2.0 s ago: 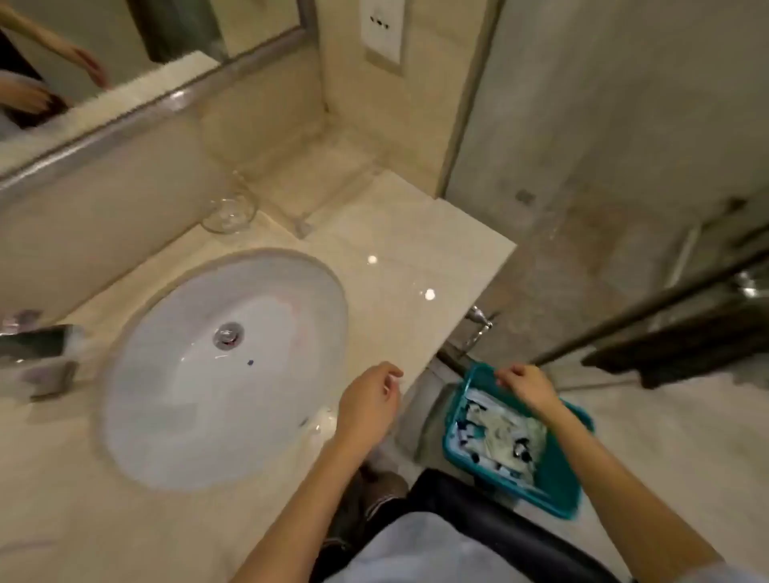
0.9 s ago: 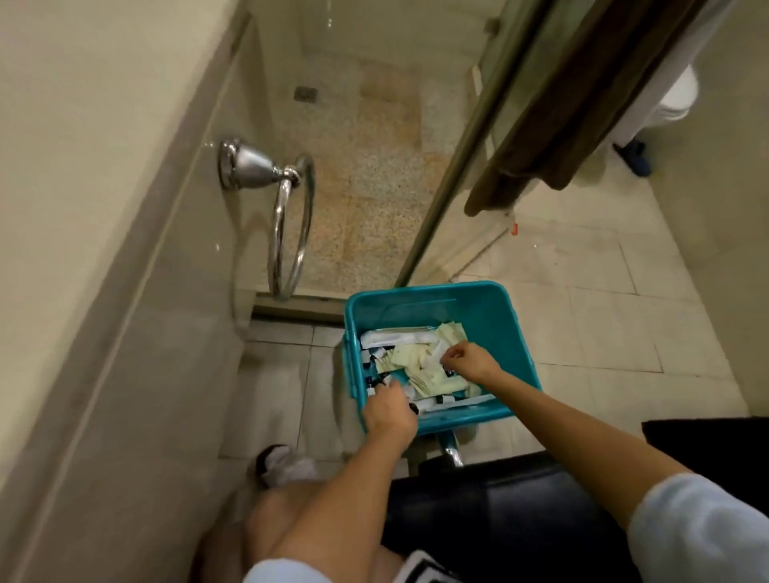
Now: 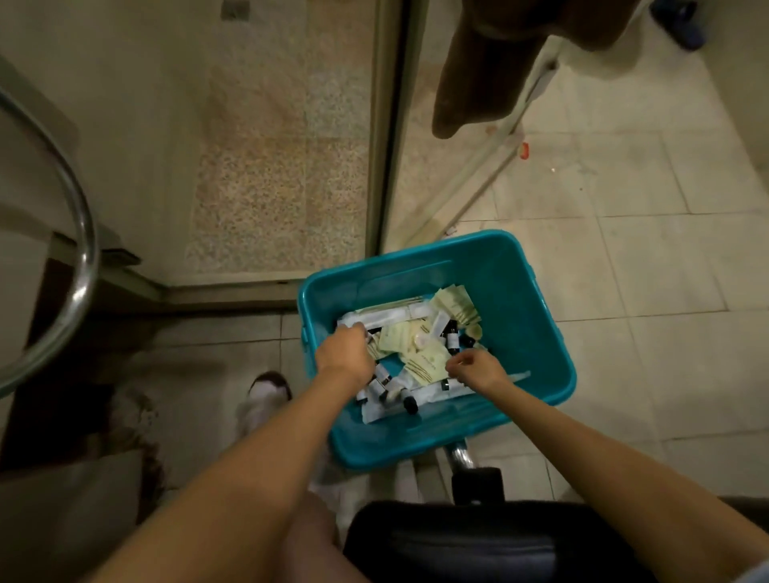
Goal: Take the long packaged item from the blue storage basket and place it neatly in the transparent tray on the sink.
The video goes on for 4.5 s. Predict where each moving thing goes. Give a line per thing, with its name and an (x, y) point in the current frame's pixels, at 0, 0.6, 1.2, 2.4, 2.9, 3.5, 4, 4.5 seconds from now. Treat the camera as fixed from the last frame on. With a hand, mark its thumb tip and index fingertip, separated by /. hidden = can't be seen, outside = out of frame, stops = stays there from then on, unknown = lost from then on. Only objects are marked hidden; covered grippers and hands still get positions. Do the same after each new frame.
long white sealed packet: (387, 317) (387, 317) (378, 313) (365, 336) (366, 337) (349, 329) (402, 290) (768, 212)
long white sealed packet: hidden hidden hidden (391, 301) (395, 309) (400, 320) (471, 282) outside
left hand: (364, 353)/(363, 335) (360, 357)/(362, 333) (359, 345)/(364, 322) (372, 335)/(373, 335) (372, 335)/(373, 335) (357, 329)/(359, 328) (443, 296)/(435, 292) unknown
right hand: (447, 370)/(448, 375) (379, 324)/(373, 333) (372, 319)/(370, 316) (376, 322)/(370, 325) unknown

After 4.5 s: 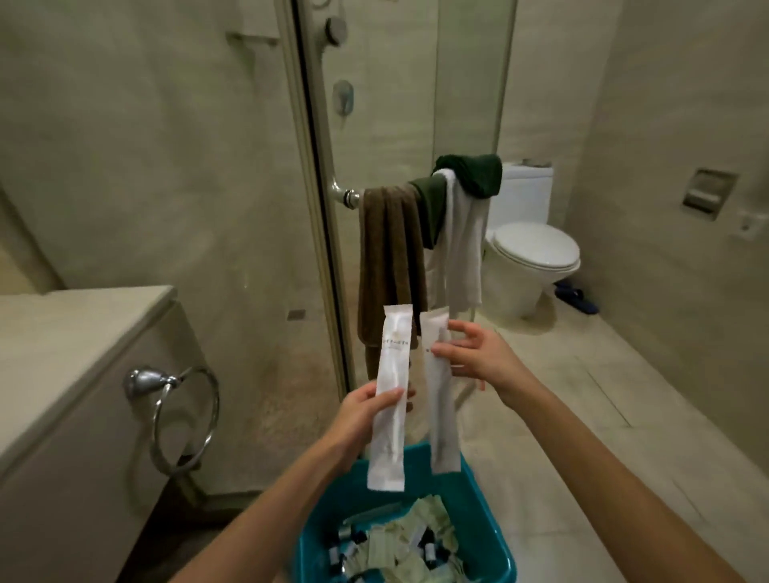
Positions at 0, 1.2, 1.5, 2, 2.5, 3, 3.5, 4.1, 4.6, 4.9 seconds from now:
long white sealed packet: (390, 398) (171, 360) outside outside outside outside outside outside outside outside
long white sealed packet: (441, 391) (229, 333) outside outside outside outside outside outside outside outside
left hand: (404, 393)/(405, 386) (221, 349)/(196, 325) outside outside outside outside outside outside outside outside
right hand: (430, 350)/(439, 325) (231, 359)/(235, 356) outside outside outside outside outside outside outside/(52, 302) outside/(45, 305)

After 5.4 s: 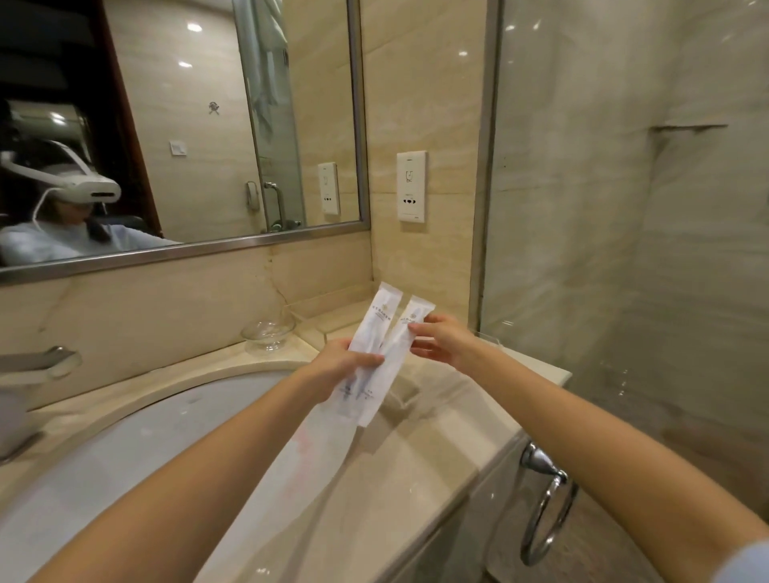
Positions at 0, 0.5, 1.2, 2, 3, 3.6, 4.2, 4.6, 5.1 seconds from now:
long white sealed packet: (364, 346) (367, 327) (382, 349) (404, 350) (426, 353) (426, 353) hidden hidden hidden
long white sealed packet: (392, 361) (401, 336) (395, 357) (413, 349) (431, 359) (431, 359) hidden hidden hidden
left hand: (385, 358)/(379, 347) (372, 348)/(367, 336) (369, 355)/(364, 345) (395, 359)/(389, 343) (427, 350)/(435, 351) outside outside outside outside
right hand: (405, 330)/(409, 324) (429, 325)/(435, 326) (421, 328)/(433, 323) (440, 333)/(450, 332) (478, 340)/(476, 340) outside outside outside outside

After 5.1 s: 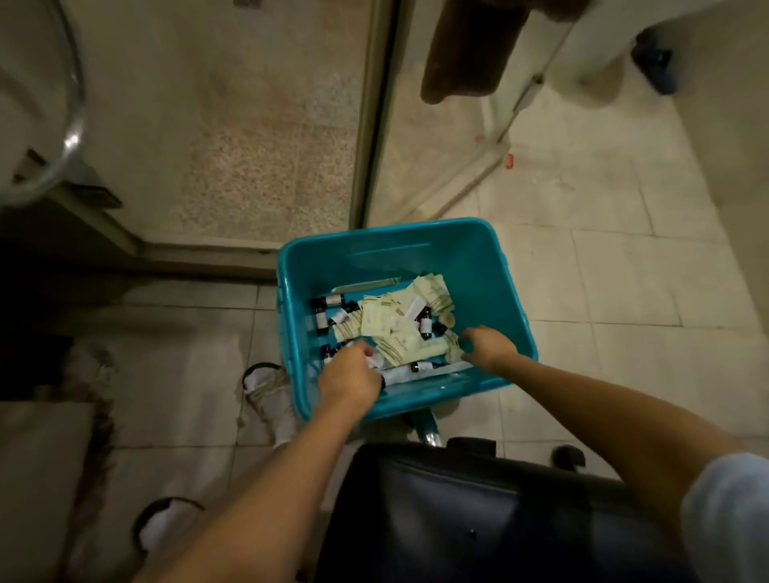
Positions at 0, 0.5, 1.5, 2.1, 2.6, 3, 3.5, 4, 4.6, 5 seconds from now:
long white sealed packet: (427, 373) (427, 373) (415, 369) (331, 336) (333, 345) (339, 348) (351, 331) (344, 238) (249, 23) hidden
long white sealed packet: hidden hidden (405, 303) (405, 303) (408, 305) (409, 308) (412, 311) (434, 249) hidden hidden
left hand: (376, 370)/(373, 349) (387, 389)/(375, 369) (353, 376)/(339, 366) (340, 319)/(344, 325) (347, 339)/(340, 332) (348, 340)/(345, 336) (356, 322)/(356, 319) (366, 247)/(360, 223) (344, 14)/outside unknown
right hand: (461, 355)/(461, 338) (462, 369)/(465, 356) (426, 369)/(427, 359) (341, 346)/(341, 343) unknown

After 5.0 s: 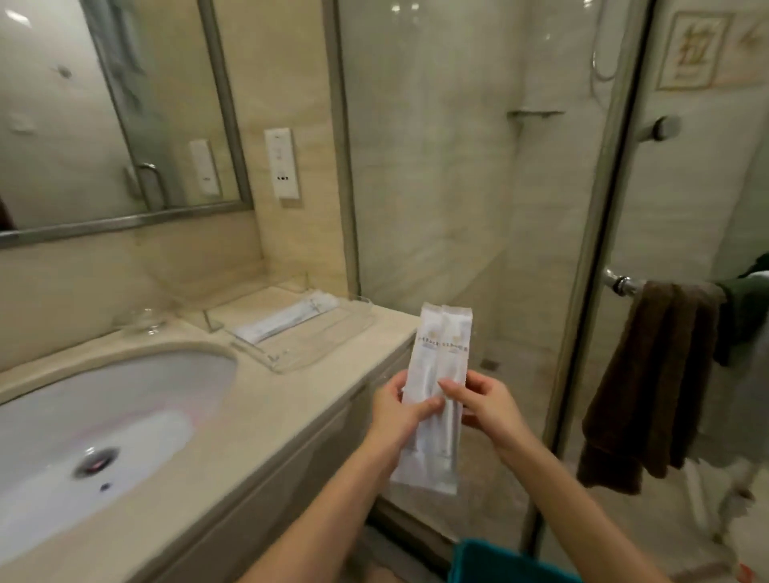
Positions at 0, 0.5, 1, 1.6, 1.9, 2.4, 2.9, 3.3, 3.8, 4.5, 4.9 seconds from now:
long white sealed packet: (424, 397) (272, 315) (271, 287) (287, 299) (286, 301) (289, 287) (313, 315) (296, 315) (289, 320) (293, 320) (296, 319)
long white sealed packet: (448, 399) (300, 328) (288, 312) (297, 321) (295, 324) (297, 317) stops
left hand: (445, 396)/(431, 371) (294, 331)/(286, 309) (279, 301)/(274, 285) (279, 307)/(280, 295) (280, 311)/(281, 302) (296, 296)/(288, 285) (306, 320)/(310, 313) (276, 318)/(284, 312) (278, 320)/(276, 311) (278, 321)/(283, 320) (284, 325)/(288, 321)
right hand: (440, 382)/(436, 371) (317, 313)/(318, 308) (314, 286)/(319, 284) (322, 302)/(327, 288) (323, 308)/(319, 301) (328, 297)/(330, 281) (338, 307)/(338, 301) (321, 300)/(322, 291) (320, 308)/(323, 307) (317, 313)/(325, 315) (324, 311)/(328, 305)

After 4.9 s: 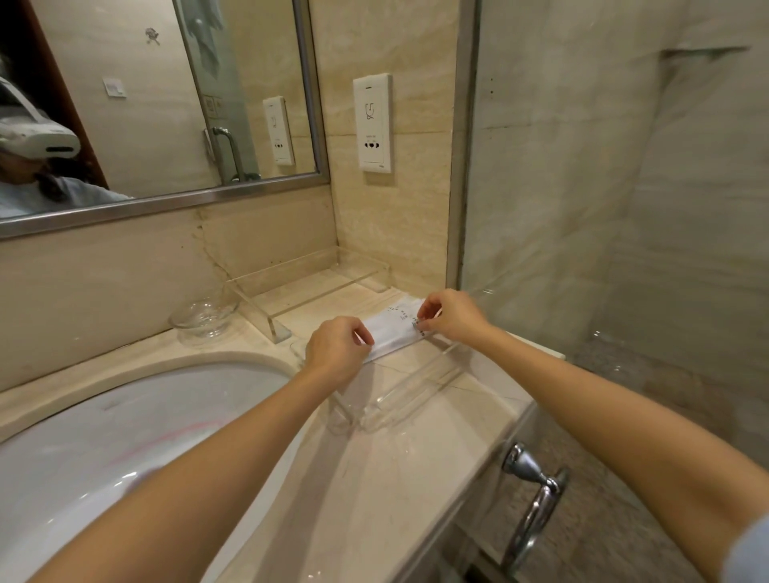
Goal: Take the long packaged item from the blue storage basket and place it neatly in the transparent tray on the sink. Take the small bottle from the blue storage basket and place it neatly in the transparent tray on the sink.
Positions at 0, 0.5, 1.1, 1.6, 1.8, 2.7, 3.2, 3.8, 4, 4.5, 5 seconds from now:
left hand: (364, 348)/(371, 343) (371, 354)/(372, 347) (411, 348)/(415, 343) outside outside outside outside outside outside outside outside
right hand: (415, 327)/(420, 320) (418, 331)/(416, 319) (495, 319)/(489, 310) outside outside outside outside outside outside outside outside

